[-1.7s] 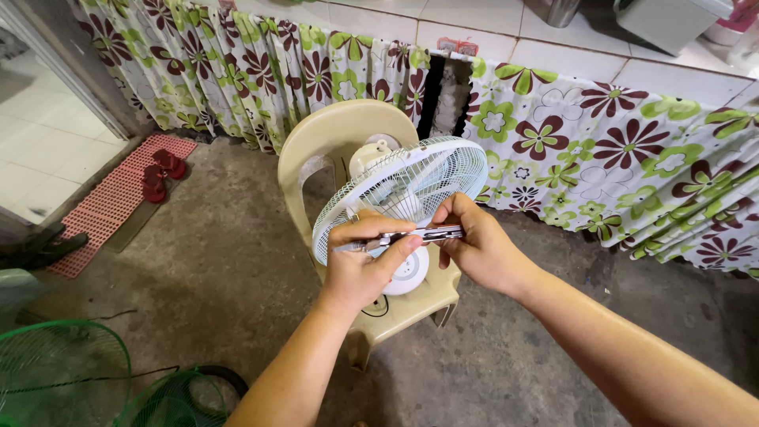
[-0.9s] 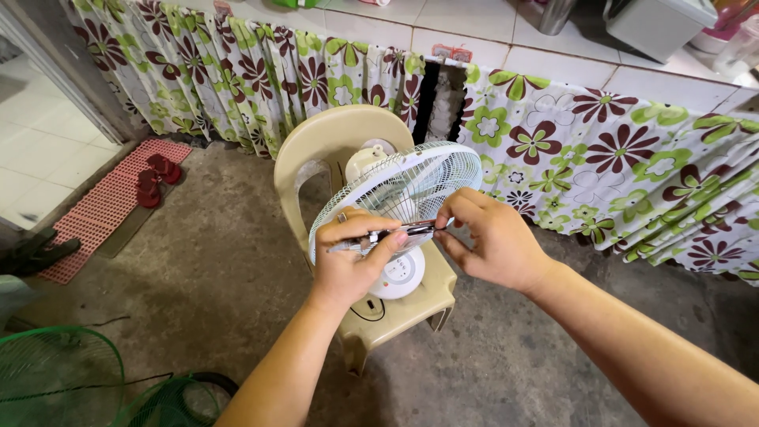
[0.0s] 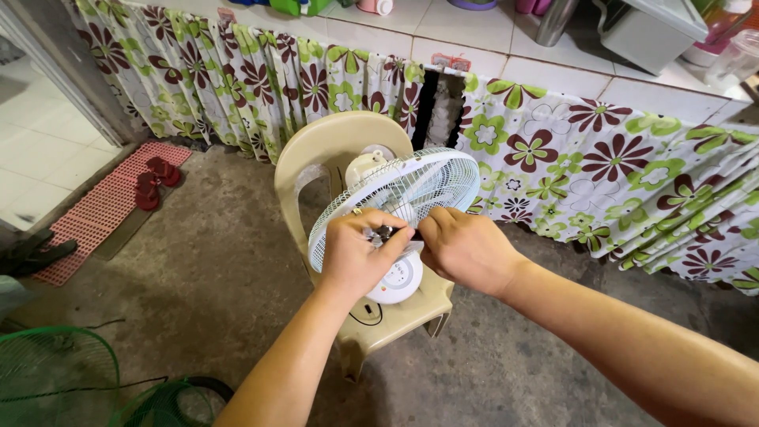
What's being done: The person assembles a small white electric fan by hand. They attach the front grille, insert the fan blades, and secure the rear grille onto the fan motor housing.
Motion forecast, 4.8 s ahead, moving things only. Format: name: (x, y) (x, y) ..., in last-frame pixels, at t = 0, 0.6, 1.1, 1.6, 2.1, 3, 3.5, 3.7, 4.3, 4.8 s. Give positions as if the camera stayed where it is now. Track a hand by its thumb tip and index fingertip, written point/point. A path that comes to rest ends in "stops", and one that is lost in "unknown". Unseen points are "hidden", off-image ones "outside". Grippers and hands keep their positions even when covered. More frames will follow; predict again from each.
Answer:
orange and black folding multi-tool: (406, 235) (367, 234) (357, 237) (347, 239) (358, 237) (376, 251) (383, 263) (382, 264) (357, 243) (385, 229)
left hand: (408, 233)/(402, 227) (360, 220)/(354, 221) (348, 224)/(358, 227) (330, 225)/(345, 224) (338, 225)/(356, 229) (322, 227)/(358, 290) (360, 266)/(348, 304) (361, 271)/(352, 299) (310, 209)/(331, 209) (370, 223)/(384, 223)
right hand: (429, 246)/(434, 235) (421, 210)/(426, 211) (427, 202)/(421, 210) (418, 201)/(410, 209) (395, 210)/(378, 219) (404, 208)/(388, 215) (382, 241)/(390, 228) (377, 246)/(385, 228) (349, 264)/(345, 226) (370, 250)/(370, 249)

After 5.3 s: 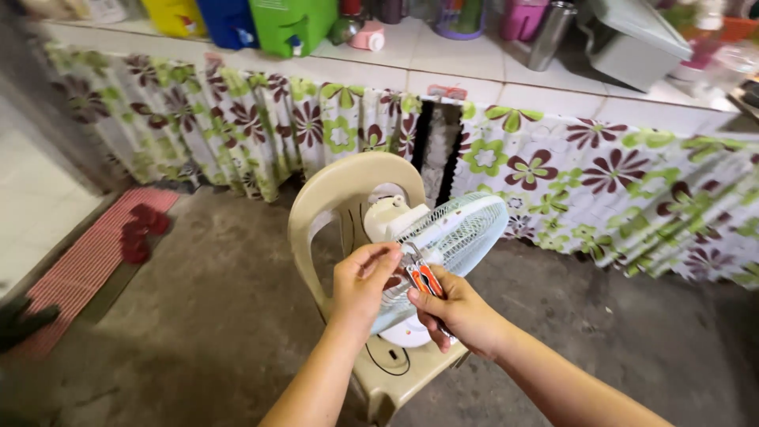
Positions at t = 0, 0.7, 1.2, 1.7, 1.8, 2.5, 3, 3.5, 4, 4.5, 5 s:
orange and black folding multi-tool: (426, 282) (403, 288) (412, 302) (416, 298) (416, 298) (422, 296) (424, 293) (418, 292) (431, 295) (433, 286) (434, 297)
left hand: (395, 253)/(398, 249) (405, 261)/(405, 262) (402, 239)/(406, 243) (412, 239)/(418, 254) (412, 237)/(419, 253) (430, 252)/(423, 261) (426, 242)/(435, 249) (416, 241)/(426, 251) (427, 258)/(432, 273) (440, 276)/(432, 280) (457, 303)/(452, 286)
right hand: (410, 292)/(404, 284) (407, 262)/(401, 247) (437, 260)/(439, 242) (430, 264)/(431, 239) (430, 265)/(429, 238) (424, 276)/(437, 256) (429, 269)/(436, 249) (411, 279)/(429, 257) (426, 299)/(437, 300) (428, 298)/(439, 296) (489, 279)/(476, 277)

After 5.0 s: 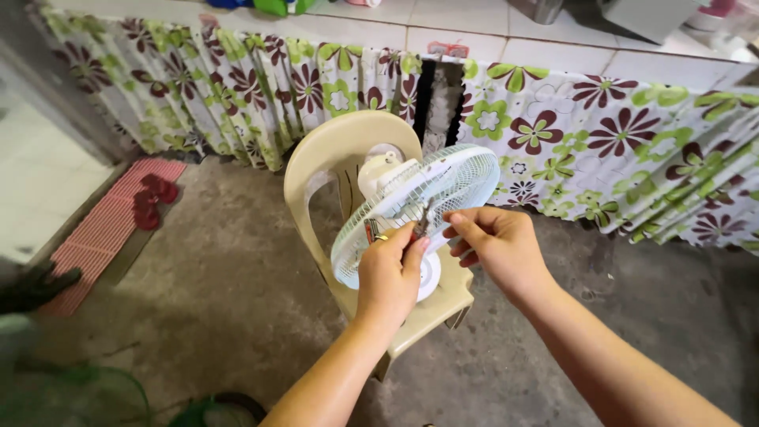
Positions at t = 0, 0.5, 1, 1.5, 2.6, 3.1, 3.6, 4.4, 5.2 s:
orange and black folding multi-tool: (403, 237) (394, 225) (396, 257) (401, 259) (412, 254) (449, 263) (440, 275) (395, 267) (404, 247)
small white electric fan: (412, 217) (412, 217) (412, 217) (412, 217) (412, 217) (412, 217) (413, 214) (393, 215) (402, 218)
left hand: (425, 242)/(422, 227) (430, 250)/(425, 242) (432, 284)/(389, 262) (445, 297)/(405, 266) (409, 223)/(420, 220) (414, 247)/(396, 227) (410, 196)/(416, 185) (367, 159)/(398, 180) (427, 186)/(441, 178)
right hand: (457, 218)/(447, 219) (461, 238)/(451, 227) (432, 264)/(429, 259) (427, 265)/(416, 271) (426, 239)/(412, 222) (447, 256)/(434, 249) (449, 245)/(441, 263) (416, 246)/(399, 239) (408, 234)/(396, 237)

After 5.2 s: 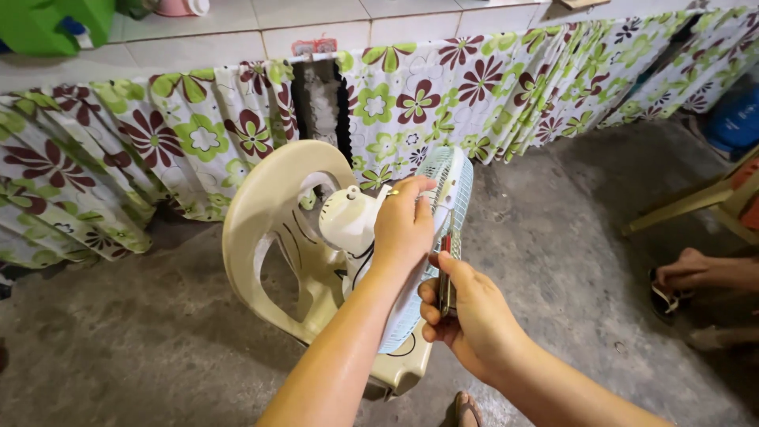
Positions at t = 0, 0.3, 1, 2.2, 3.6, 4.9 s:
orange and black folding multi-tool: (448, 273) (445, 273) (485, 245) (411, 154) (404, 134) (387, 129)
small white electric fan: (406, 241) (406, 243) (424, 234) (376, 201) (397, 182) (396, 188)
left hand: (423, 199)/(431, 185) (430, 198)/(427, 185) (441, 264)/(379, 219) (393, 161)/(364, 206) (354, 137)/(347, 126) (353, 141)/(348, 131)
right hand: (448, 258)/(430, 267) (448, 255)/(427, 267) (485, 238)/(463, 254) (419, 159)/(400, 153) (409, 134)/(412, 145) (409, 134)/(379, 121)

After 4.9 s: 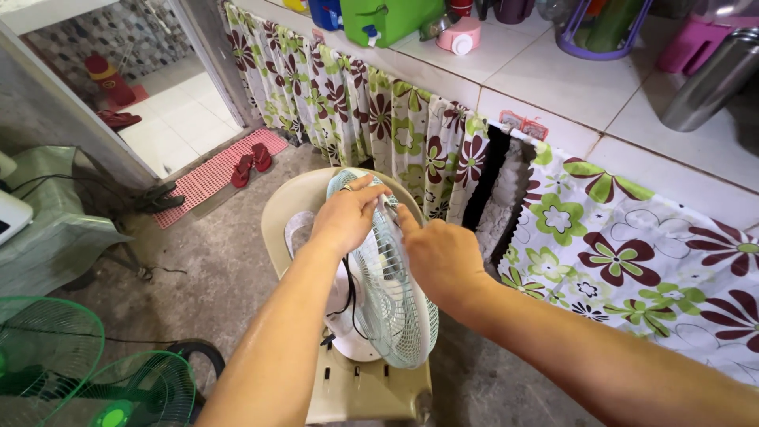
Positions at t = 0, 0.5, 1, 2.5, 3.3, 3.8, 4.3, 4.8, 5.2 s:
orange and black folding multi-tool: (401, 217) (408, 228) (412, 220) (411, 229) (412, 213) (418, 224) (414, 225) (408, 211) (414, 220)
left hand: (372, 201)/(387, 193) (371, 200)/(385, 192) (375, 199)/(371, 182) (380, 198)/(378, 187) stops
right hand: (416, 240)/(404, 206) (408, 246)/(414, 241) (418, 226)/(422, 217) (407, 253)/(413, 228) (429, 220)/(416, 200) (424, 243)/(418, 216) (411, 244)/(418, 227) (418, 217)/(420, 204) (419, 242)/(413, 214)

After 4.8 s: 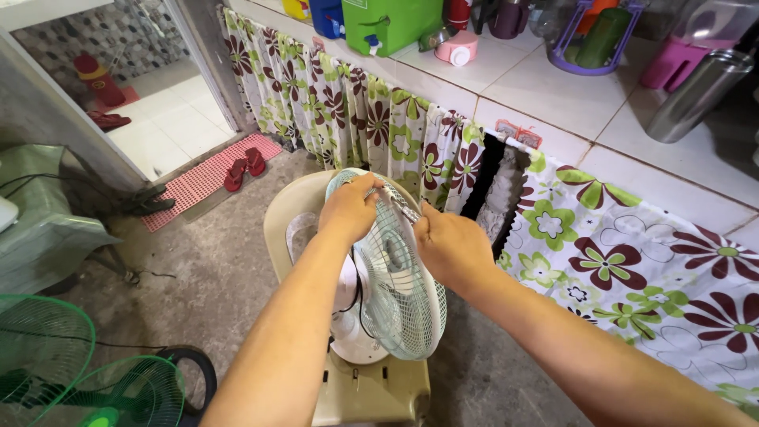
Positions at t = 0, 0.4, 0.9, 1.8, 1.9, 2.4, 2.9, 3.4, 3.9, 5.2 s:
orange and black folding multi-tool: (410, 211) (417, 219) (408, 207) (415, 215) (419, 220) (413, 213) (423, 219) stops
right hand: (422, 216)/(422, 204) (421, 242)/(416, 214) (421, 225)/(427, 205) (424, 229)/(436, 207) (416, 236)/(429, 203) (410, 230)/(423, 202) (426, 234)/(427, 205) (428, 222)/(434, 202) (425, 245)/(424, 216) (431, 235)/(416, 204)

